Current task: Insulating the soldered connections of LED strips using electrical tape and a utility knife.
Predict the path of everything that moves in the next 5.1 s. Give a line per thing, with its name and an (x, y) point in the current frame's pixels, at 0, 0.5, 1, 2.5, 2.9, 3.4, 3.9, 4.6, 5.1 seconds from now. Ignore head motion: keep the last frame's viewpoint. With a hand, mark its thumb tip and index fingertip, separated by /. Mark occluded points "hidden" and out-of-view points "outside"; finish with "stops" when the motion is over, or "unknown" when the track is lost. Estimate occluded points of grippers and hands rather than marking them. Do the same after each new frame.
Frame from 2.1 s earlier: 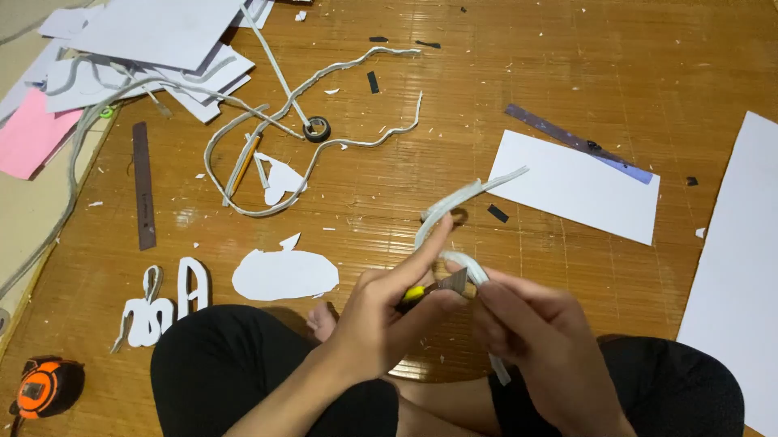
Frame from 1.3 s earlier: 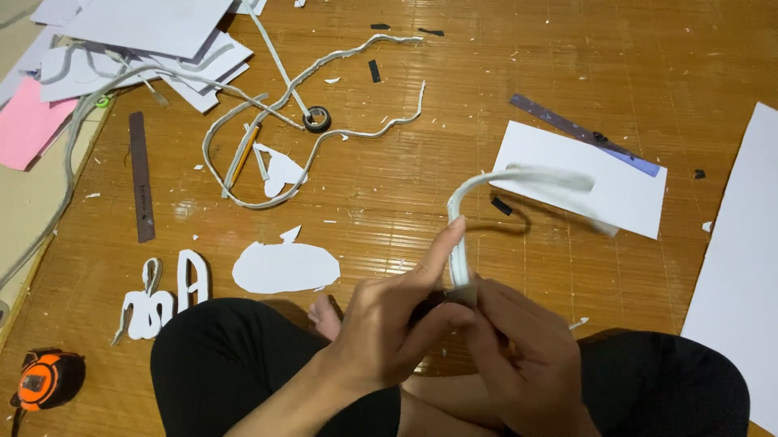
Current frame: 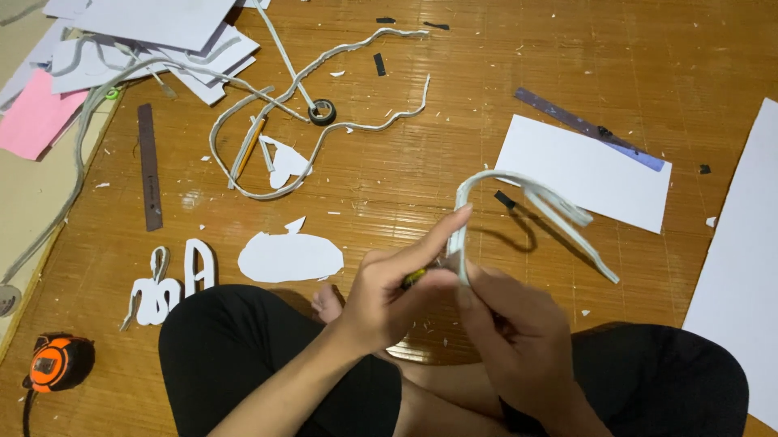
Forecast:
yellow and black utility knife: (416, 278) (417, 281) (412, 260) (425, 276) (429, 280) (435, 282) (442, 276) (436, 275) (430, 278)
white LED strip: (458, 237) (453, 240) (451, 241) (440, 246) (438, 255) (447, 256) (421, 236) (416, 230) (419, 230)
left hand: (461, 284)/(463, 210) (463, 300)/(455, 198) (443, 264)/(461, 213) (478, 288)/(420, 186) (479, 289)/(412, 181) (477, 282)/(432, 189) (480, 275)/(455, 198) (477, 272)/(449, 195) (475, 277)/(461, 198)
right hand: (463, 303)/(449, 284) (465, 296)/(454, 264) (460, 306)/(450, 292) (488, 271)/(462, 248) (481, 291)/(463, 270) (477, 288)/(470, 264) (481, 280)/(483, 260) (482, 276)/(473, 259) (480, 287)/(481, 263)

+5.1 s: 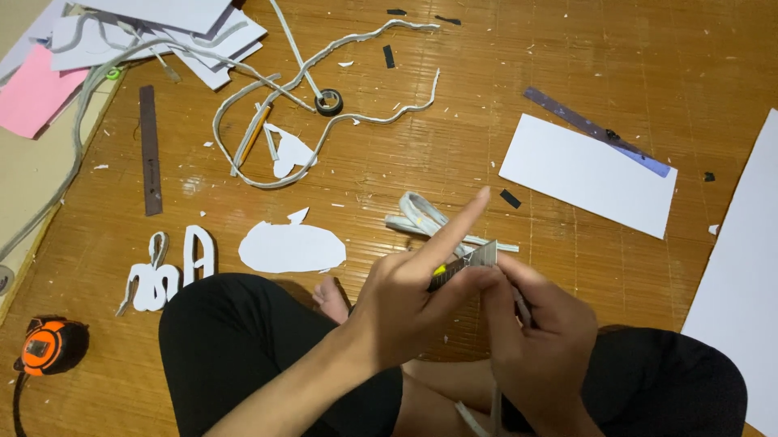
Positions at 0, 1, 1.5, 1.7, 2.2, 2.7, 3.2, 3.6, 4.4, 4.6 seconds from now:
yellow and black utility knife: (442, 273) (443, 277) (428, 248) (417, 242) (411, 254) (401, 289) (392, 281) (399, 247) (369, 231) (321, 235)
white LED strip: (432, 225) (464, 252) (484, 248) (481, 240) (476, 234) (468, 238) (473, 232) (482, 224) (457, 223) (415, 199)
left hand: (488, 274)/(476, 194) (485, 282)/(484, 206) (462, 245)/(469, 208) (454, 239)/(456, 196) (451, 231)/(471, 219) (432, 207)/(475, 222) (411, 207)/(467, 196) (451, 245)/(456, 211) (420, 230)/(420, 213) (321, 151)/(323, 171)
right hand: (490, 284)/(492, 261) (486, 280)/(491, 265) (467, 283)/(470, 227) (484, 279)/(483, 232) (506, 251)/(479, 238) (510, 247)/(482, 245) (522, 237)/(493, 238) (539, 239)/(516, 221) (501, 271)/(483, 215) (491, 241)/(472, 253)

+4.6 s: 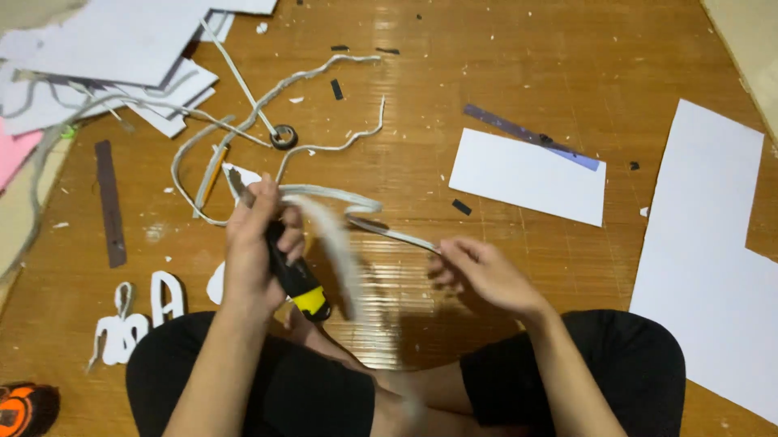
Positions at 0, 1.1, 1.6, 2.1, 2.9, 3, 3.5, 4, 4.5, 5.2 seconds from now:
yellow and black utility knife: (282, 257) (131, 267) (141, 285) (110, 339) (74, 373) stops
white LED strip: (365, 212) (314, 244) (434, 269) (421, 251) (437, 231) (439, 229) (451, 250) (470, 278) (463, 282) (461, 265)
black electrical tape roll: (283, 136) (283, 136) (283, 136) (283, 136) (283, 136) (283, 136) (293, 157) (345, 244) (361, 249) hidden
left hand: (265, 177)/(269, 195) (191, 244)/(186, 209) (163, 284)/(153, 262) (116, 353)/(89, 337) (287, 175)/(279, 149) (286, 162)/(278, 141) (301, 175)/(301, 173) (337, 234)/(341, 231) (361, 267)/(365, 236) (275, 159)/(278, 156)
right hand: (443, 243)/(430, 257) (487, 244)/(486, 240) (653, 204)/(654, 187) (498, 152)/(484, 94) (449, 194)/(444, 182) (446, 198)/(445, 182) (457, 220)/(453, 205) (479, 241)/(477, 215) (476, 241)/(472, 217) (468, 242)/(459, 227)

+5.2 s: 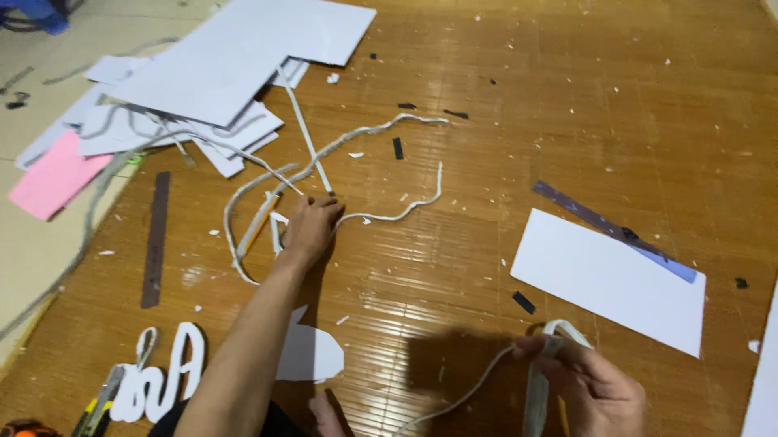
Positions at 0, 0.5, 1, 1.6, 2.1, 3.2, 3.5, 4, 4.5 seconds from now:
white LED strip: (536, 395) (540, 413) (533, 420) (531, 431) (585, 423) outside outside outside outside
left hand: (336, 213)/(340, 210) (325, 226)/(323, 222) (331, 224)/(331, 216) (336, 218)/(334, 214) (476, 296)/(477, 284) outside outside outside outside/(620, 436)
right hand: (547, 366)/(538, 346) (549, 377)/(552, 357) (540, 375)/(540, 349) (526, 374)/(519, 340) (571, 366)/(545, 329) outside outside outside outside/(634, 386)

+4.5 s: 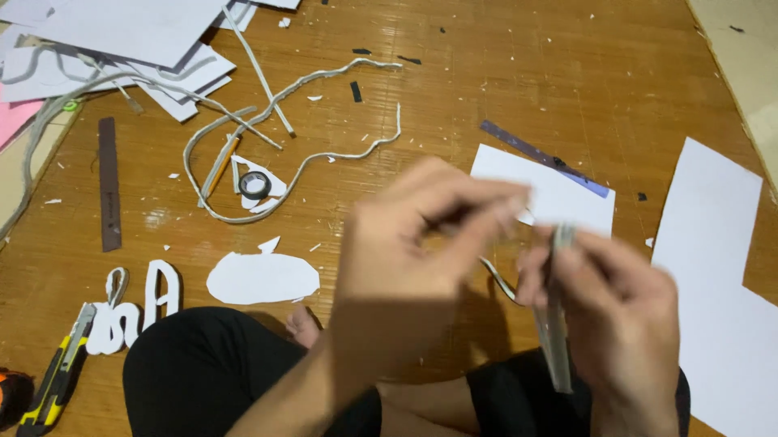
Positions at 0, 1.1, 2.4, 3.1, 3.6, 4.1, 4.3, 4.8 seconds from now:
white LED strip: (556, 350) (549, 341) (489, 360) (482, 348) (484, 353) (425, 341) (454, 364) (456, 323)
left hand: (509, 218)/(524, 202) (319, 273)/(326, 261) (478, 306)/(479, 292) (482, 311)/(478, 294) (479, 311)/(467, 296) (400, 236)/(394, 223) (383, 243)/(388, 215) (326, 278)/(325, 265)
right hand: (570, 256)/(546, 232) (546, 245)/(534, 238) (468, 296)/(473, 280) (482, 297)/(484, 283) (468, 298)/(472, 289) (438, 263)/(459, 207) (427, 251)/(406, 233) (521, 215)/(496, 213)

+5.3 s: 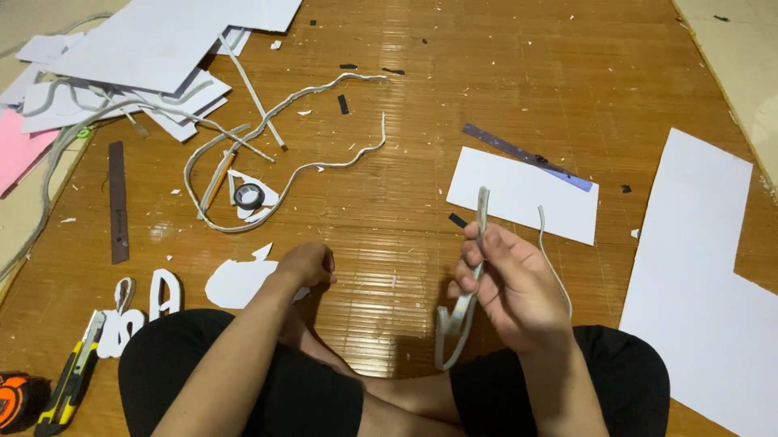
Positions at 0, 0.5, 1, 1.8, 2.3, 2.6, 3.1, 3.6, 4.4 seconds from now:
white LED strip: (447, 330) (441, 329) (433, 326) (446, 332) (452, 336) (454, 330) (527, 285) (516, 283) (510, 283)
tiny metal pin connector: hidden hidden hidden hidden (458, 260) (473, 270) hidden hidden hidden
left hand: (335, 285)/(329, 275) (338, 275)/(346, 262) (347, 282)/(340, 272) (420, 245)/(430, 217) (445, 275)/(446, 258) (454, 275)/(465, 256) (497, 284)/(528, 270) (477, 278)/(512, 272) (481, 282)/(495, 271)
right hand: (493, 230)/(468, 230) (480, 235)/(458, 236) (474, 240)/(453, 240) (497, 281)/(481, 261) (495, 294)/(485, 286) (492, 303)/(495, 277) (528, 299)/(539, 280) (523, 296)/(530, 280) (515, 295)/(521, 280)

